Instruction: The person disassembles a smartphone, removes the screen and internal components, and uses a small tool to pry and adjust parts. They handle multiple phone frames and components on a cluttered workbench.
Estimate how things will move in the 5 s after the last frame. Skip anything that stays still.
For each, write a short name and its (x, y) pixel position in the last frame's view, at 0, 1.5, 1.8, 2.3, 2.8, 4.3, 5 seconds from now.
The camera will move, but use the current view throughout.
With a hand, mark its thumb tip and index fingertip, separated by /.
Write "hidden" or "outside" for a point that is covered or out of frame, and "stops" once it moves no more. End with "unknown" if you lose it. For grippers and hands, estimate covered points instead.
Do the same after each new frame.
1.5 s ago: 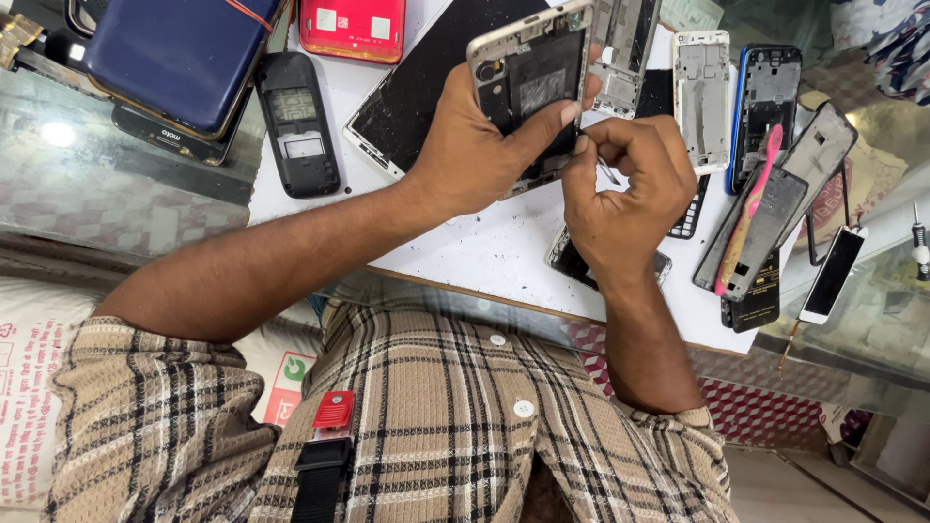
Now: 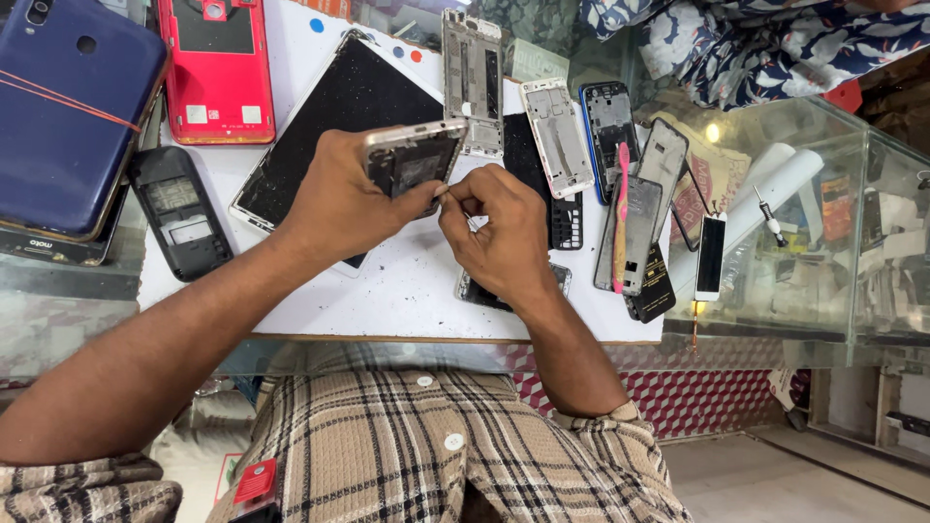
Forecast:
gold smartphone frame with exposed internals: (411, 167) (406, 152) (415, 151) (420, 161) (419, 165) (408, 155) (402, 139)
left hand: (438, 188)/(434, 162) (441, 191)/(443, 159) (442, 181)/(442, 154) (434, 189)/(428, 172) (431, 198)/(429, 182) (437, 168)/(433, 151) (423, 168)/(414, 161)
right hand: (448, 199)/(455, 200) (456, 177)/(467, 181) (451, 176)/(467, 188) (443, 189)/(461, 200) (454, 207)/(461, 209) (456, 193)/(463, 198) (465, 189)/(468, 190)

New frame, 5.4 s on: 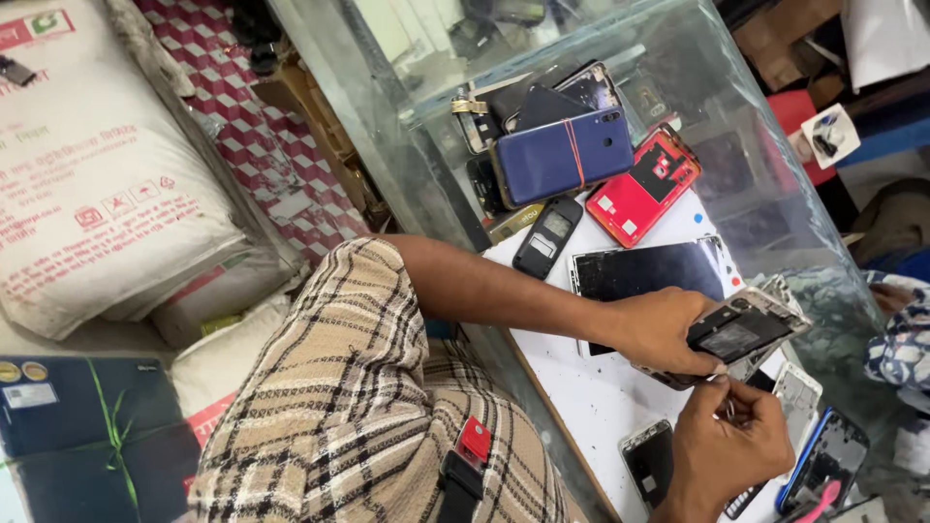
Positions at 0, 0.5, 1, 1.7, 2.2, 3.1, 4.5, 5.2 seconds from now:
gold smartphone frame with exposed internals: (727, 337) (730, 343) (716, 322) (717, 337) (718, 331) (723, 315) (721, 316) (727, 307)
left hand: (711, 370)/(705, 349) (705, 373)/(704, 341) (714, 353)/(714, 337) (712, 367)/(711, 345) (708, 370)/(694, 337) (740, 346)/(749, 332) (735, 357)/(747, 337) (746, 348)/(753, 329)
right hand: (722, 375)/(721, 391) (713, 377)/(710, 390) (703, 370)/(707, 381) (713, 378)/(711, 384) (701, 378)/(701, 386) (741, 372)/(737, 369) (732, 375)/(731, 370) (752, 374)/(746, 367)

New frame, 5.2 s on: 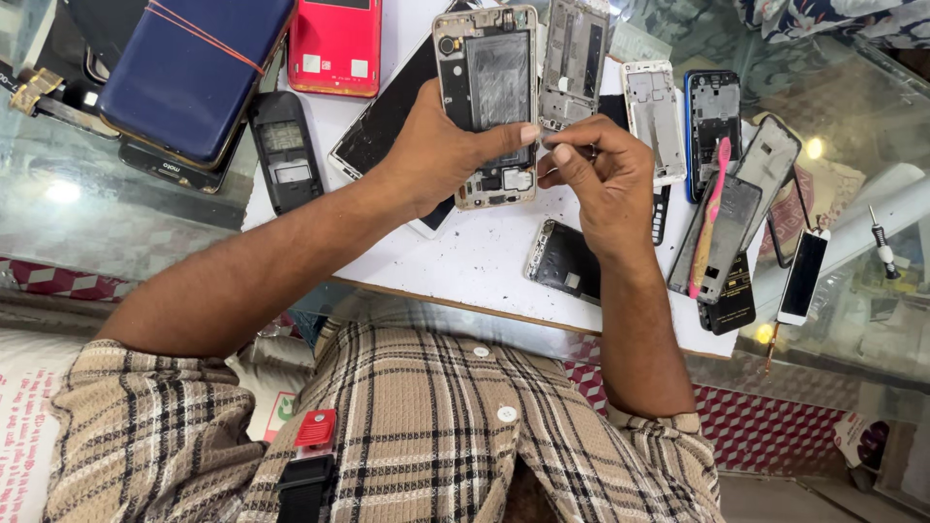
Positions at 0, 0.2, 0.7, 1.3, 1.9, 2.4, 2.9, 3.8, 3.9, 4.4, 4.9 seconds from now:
gold smartphone frame with exposed internals: (490, 106) (483, 105) (490, 109) (511, 117) (520, 127) (520, 127) (521, 123) (528, 118) (533, 123) (544, 133) (490, 80)
left hand: (531, 132)/(529, 104) (522, 123)/(521, 97) (514, 119)/(537, 104) (523, 135)/(530, 90) (529, 148)/(536, 88) (527, 150)/(538, 73) (531, 139)/(535, 86) (512, 168)/(509, 97) (515, 180)/(521, 99) (524, 179)/(530, 116) (511, 91)/(538, 69)
right hand: (559, 149)/(553, 144) (558, 140)/(553, 135) (563, 148)/(563, 137) (552, 146)/(557, 141) (552, 153)/(561, 156) (550, 157)/(560, 156) (549, 155)/(556, 163) (543, 162)/(546, 165) (539, 169)/(548, 175) (556, 164)/(560, 166) (564, 146)/(560, 121)

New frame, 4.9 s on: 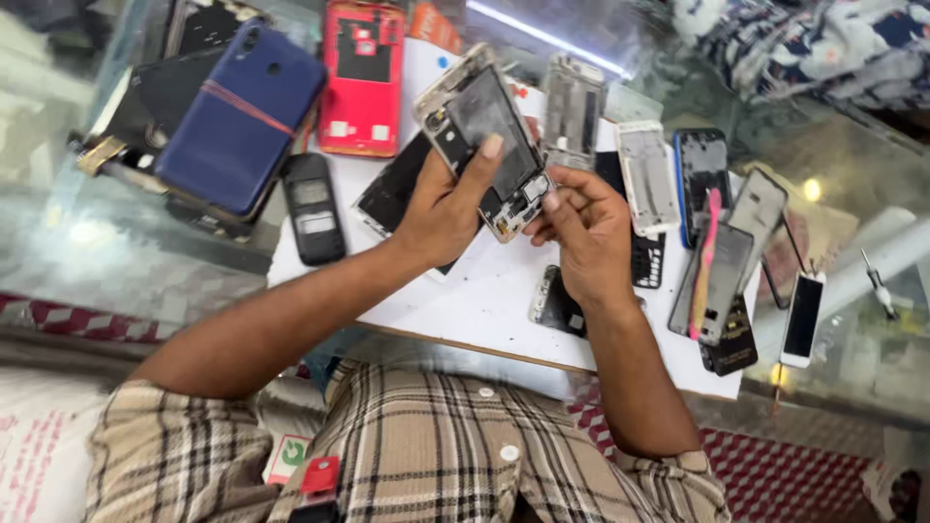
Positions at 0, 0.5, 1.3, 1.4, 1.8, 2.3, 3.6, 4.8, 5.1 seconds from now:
gold smartphone frame with exposed internals: (484, 142) (510, 257) (512, 241) (512, 239) (511, 244) (508, 238) (507, 251) (497, 251) (495, 257)
left hand: (501, 152)/(525, 133) (525, 225)/(561, 210) (519, 275)/(538, 150) (523, 277)/(541, 153) (529, 274)/(529, 171) (525, 265)/(517, 165) (525, 280)/(524, 189) (499, 247)/(555, 189) (488, 258)/(563, 185)
right hand: (553, 197)/(549, 175) (572, 209)/(571, 196) (519, 235)/(529, 226) (522, 231)/(530, 228) (513, 233)/(527, 241) (505, 237)/(513, 227) (508, 251)/(519, 252) (566, 220)/(577, 221) (575, 218)/(587, 221)

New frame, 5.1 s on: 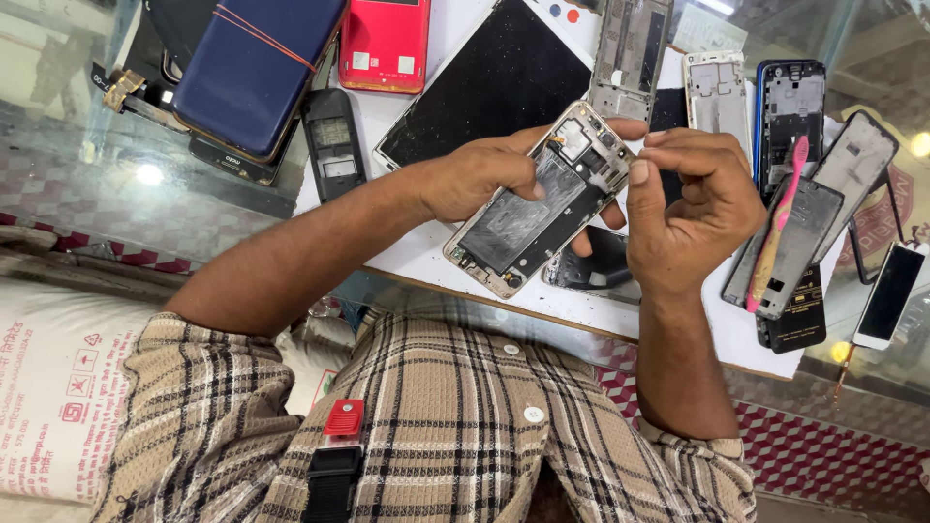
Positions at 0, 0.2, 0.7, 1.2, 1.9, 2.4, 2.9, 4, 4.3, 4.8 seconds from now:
gold smartphone frame with exposed internals: (539, 199) (536, 204) (542, 199) (540, 195) (516, 205) (532, 186) (520, 173) (518, 210) stops
left hand: (531, 199)/(630, 115) (535, 182)/(619, 103) (559, 176)/(593, 124) (543, 173)/(539, 152) (538, 169)/(535, 157) (544, 161)/(542, 140) (544, 142)/(545, 134) (525, 180)/(522, 176) (534, 182)/(530, 179) (518, 176)/(514, 173)
right hand: (641, 156)/(654, 160) (643, 150)/(657, 139) (610, 156)/(600, 120) (621, 176)/(637, 122) (570, 245)/(603, 137) (551, 230)/(585, 134) (675, 159)/(667, 176) (533, 246)/(570, 173) (531, 246)/(571, 176) (527, 251)/(569, 178)

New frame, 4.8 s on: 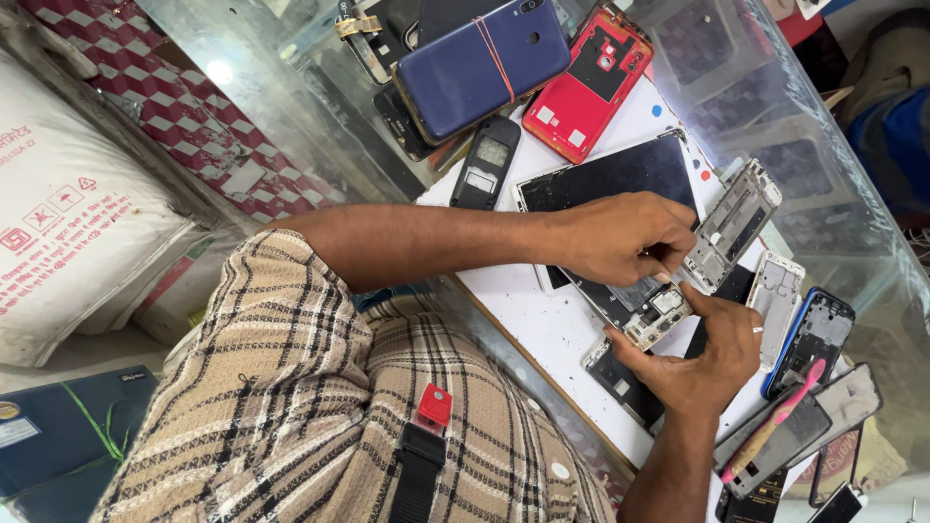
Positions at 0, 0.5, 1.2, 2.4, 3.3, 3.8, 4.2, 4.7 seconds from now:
left hand: (650, 266)/(653, 263) (650, 267)/(653, 266) (645, 267)/(645, 266) (654, 277)/(650, 270) (659, 297)/(675, 281) (675, 297)/(679, 284) (667, 284)/(675, 277) (675, 291)/(677, 281)

